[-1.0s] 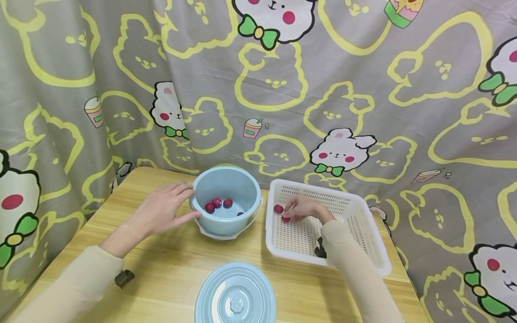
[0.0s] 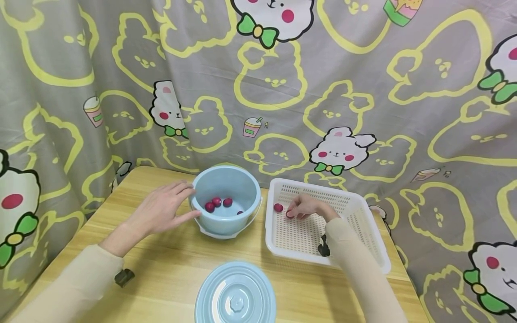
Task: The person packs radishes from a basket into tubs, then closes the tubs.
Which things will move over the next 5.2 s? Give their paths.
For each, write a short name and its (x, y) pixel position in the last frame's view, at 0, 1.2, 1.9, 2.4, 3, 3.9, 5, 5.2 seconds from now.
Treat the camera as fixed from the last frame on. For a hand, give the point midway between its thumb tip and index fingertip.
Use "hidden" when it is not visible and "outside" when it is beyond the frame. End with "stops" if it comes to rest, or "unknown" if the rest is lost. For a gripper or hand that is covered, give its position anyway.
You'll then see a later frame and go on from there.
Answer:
small red radish: (290, 214) (284, 197) (272, 187) (260, 184) (243, 185) (228, 193) hidden hidden
right hand: (289, 217) (282, 199) (271, 189) (259, 185) (241, 187) (226, 195) (230, 190) (236, 186)

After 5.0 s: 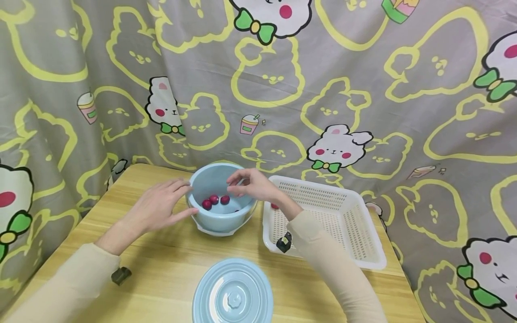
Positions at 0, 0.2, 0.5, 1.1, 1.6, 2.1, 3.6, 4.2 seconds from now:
right hand: (227, 188) (234, 184) (245, 181) (266, 183) (277, 187) (281, 189) (275, 205) (275, 208)

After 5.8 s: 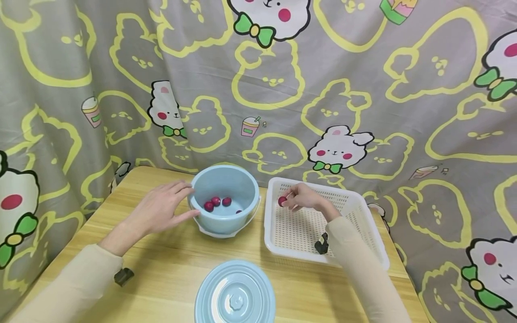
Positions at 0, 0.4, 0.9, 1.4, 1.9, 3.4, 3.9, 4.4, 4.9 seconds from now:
small red radish: (283, 201) (280, 194) (273, 187) (258, 183) (240, 183) (217, 210) stops
right hand: (283, 204) (280, 196) (273, 190) (258, 186) (240, 185) (226, 193) (229, 192) (244, 193) (262, 209)

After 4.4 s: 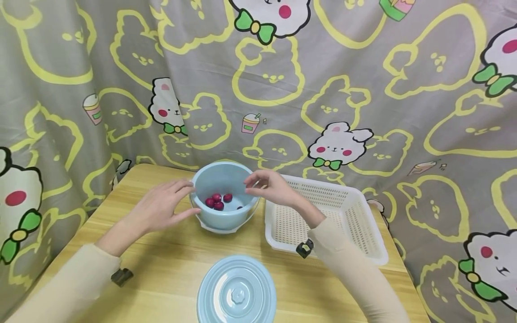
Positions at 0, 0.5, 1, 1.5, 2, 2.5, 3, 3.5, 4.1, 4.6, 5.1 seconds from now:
light blue round lid: (238, 295) (238, 295) (238, 295) (238, 295) (238, 295) (237, 295) (238, 294) (239, 295) (239, 294) (239, 283) (240, 272)
left hand: (196, 201) (203, 217) (207, 247) (207, 271) (207, 291) (210, 296) (214, 299) (213, 300) (211, 300) (207, 295) (204, 281)
right hand: (245, 190) (263, 205) (276, 234) (277, 278) (273, 298) (269, 301) (268, 304) (269, 305) (266, 306) (271, 300) (275, 285)

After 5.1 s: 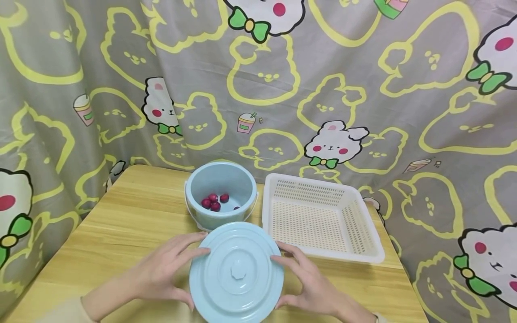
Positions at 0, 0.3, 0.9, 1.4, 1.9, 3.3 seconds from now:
light blue round lid: (237, 274) (236, 260) (229, 230) (225, 221) (222, 212) (221, 188)
left hand: (201, 283) (200, 269) (193, 241) (192, 231) (190, 222) (192, 195)
right hand: (272, 286) (273, 268) (266, 236) (258, 224) (254, 216) (251, 194)

